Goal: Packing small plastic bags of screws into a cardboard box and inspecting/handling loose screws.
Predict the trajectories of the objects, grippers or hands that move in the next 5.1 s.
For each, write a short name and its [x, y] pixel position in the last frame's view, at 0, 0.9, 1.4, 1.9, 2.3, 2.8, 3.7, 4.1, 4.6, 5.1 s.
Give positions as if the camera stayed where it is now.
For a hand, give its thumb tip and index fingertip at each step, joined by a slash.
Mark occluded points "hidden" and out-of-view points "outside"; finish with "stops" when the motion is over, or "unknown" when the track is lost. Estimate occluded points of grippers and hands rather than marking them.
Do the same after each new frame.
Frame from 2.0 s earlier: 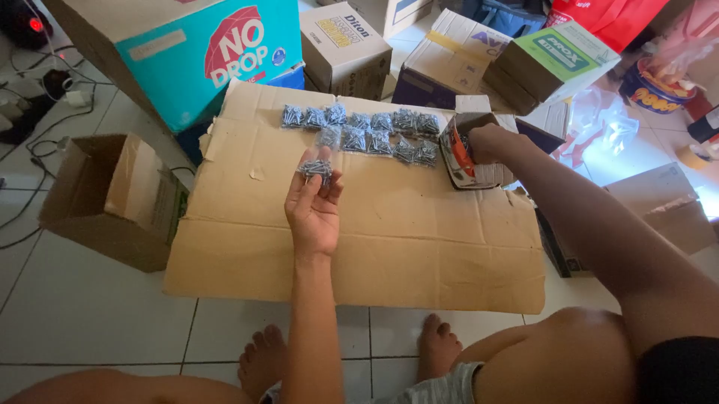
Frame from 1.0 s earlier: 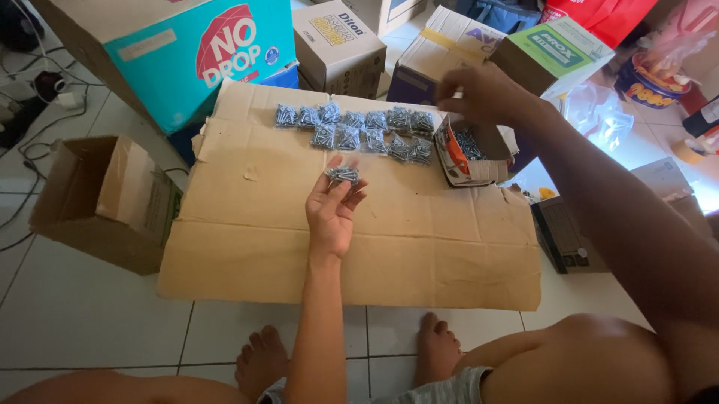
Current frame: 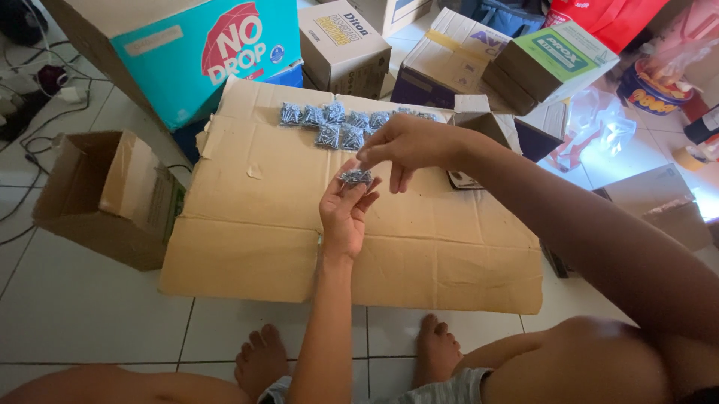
small clear plastic bag of screws: [356, 176] [351, 175] [351, 178] [352, 177] [352, 177] [305, 170] [332, 171] [335, 172] [339, 171] [346, 170]
left hand: [361, 187]/[350, 161] [354, 184]/[346, 159] [352, 183]/[347, 158] [350, 182]/[347, 159] [351, 181]/[349, 160] [304, 176]/[294, 156] [333, 178]/[322, 153] [336, 179]/[325, 154] [342, 180]/[328, 154] [351, 182]/[342, 154]
right hand: [366, 158]/[362, 160] [370, 175]/[353, 168] [362, 174]/[352, 172] [357, 154]/[354, 159] [358, 155]/[357, 161] [443, 115]/[440, 106] [470, 160]/[476, 155] [473, 161]/[478, 159] [471, 140]/[473, 138] [412, 102]/[409, 100]

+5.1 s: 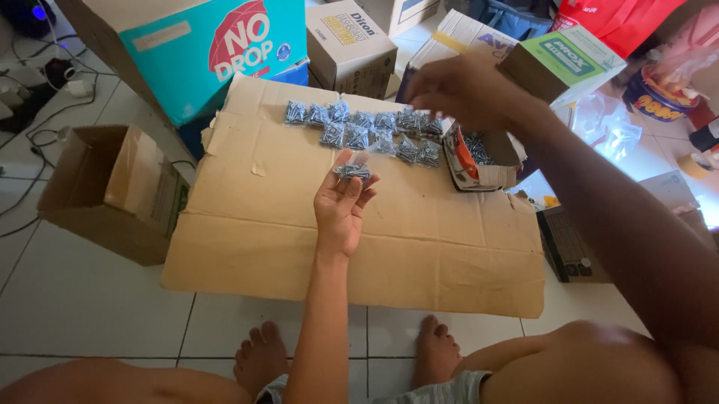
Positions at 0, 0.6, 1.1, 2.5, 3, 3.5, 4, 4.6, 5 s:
left hand: [358, 182]/[349, 154] [359, 185]/[353, 156] [355, 183]/[344, 157] [354, 186]/[347, 165] [357, 189]/[351, 169] stops
right hand: [420, 105]/[417, 103] [387, 145]/[374, 137] [378, 163]/[364, 162] [429, 109]/[435, 112] [472, 162]/[472, 156] [471, 157]/[471, 155] [479, 130]/[475, 128] [386, 165]/[376, 163] [367, 185]/[358, 179]

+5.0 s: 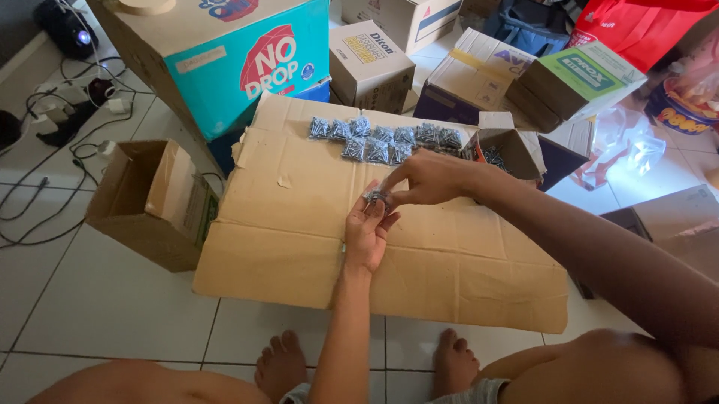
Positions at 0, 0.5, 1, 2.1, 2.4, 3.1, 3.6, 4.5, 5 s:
right hand: [389, 199]/[380, 193] [387, 192]/[380, 192] [381, 190]/[379, 191] [386, 186]/[381, 191] [396, 165]/[393, 170] [488, 177]/[486, 173] [488, 180]/[497, 177] [487, 180]/[488, 178] [494, 170]/[490, 161]

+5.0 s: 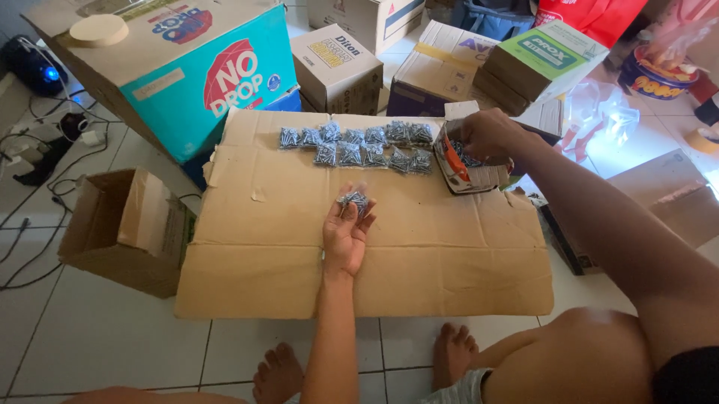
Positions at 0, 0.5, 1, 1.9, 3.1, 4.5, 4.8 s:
small clear plastic bag of screws: [354, 201] [353, 200] [354, 198] [350, 198] [350, 201] [353, 201] [324, 197]
left hand: [353, 206]/[345, 185] [352, 207]/[346, 183] [353, 207]/[347, 182] [345, 201]/[346, 186] [347, 202]/[348, 185] [348, 203]/[352, 190] [317, 198]/[317, 184]
right hand: [466, 153]/[461, 144] [405, 129]/[409, 125] [375, 146]/[364, 146] [363, 178]/[349, 174] [359, 198]/[350, 197] [351, 184]/[356, 190] [414, 102]/[420, 98]

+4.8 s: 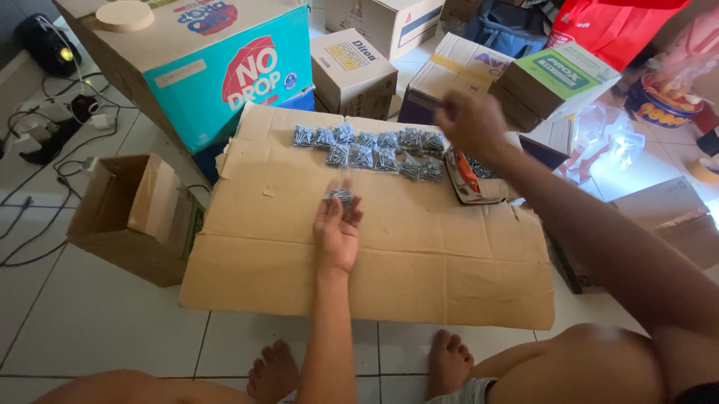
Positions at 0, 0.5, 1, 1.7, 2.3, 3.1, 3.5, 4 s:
right hand: [435, 112]/[441, 108] [475, 175]/[480, 165] [484, 173]/[490, 170] [480, 173]/[489, 169] [479, 149]/[476, 148] [474, 174]/[473, 166] [473, 174]/[473, 168] [453, 191]/[452, 174]

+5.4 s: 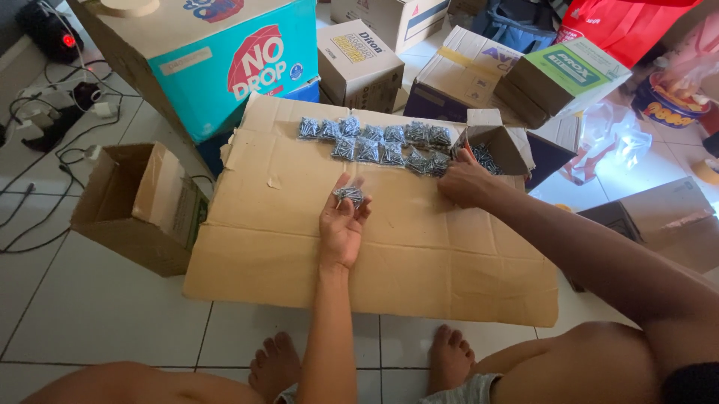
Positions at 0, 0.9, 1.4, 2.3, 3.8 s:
left hand: [347, 200]/[342, 176] [332, 194]/[340, 179] [344, 195]/[347, 179] stops
right hand: [455, 191]/[455, 189] [425, 210]/[421, 209] [394, 166]/[390, 164] [367, 186]/[361, 184] [363, 190]/[358, 193]

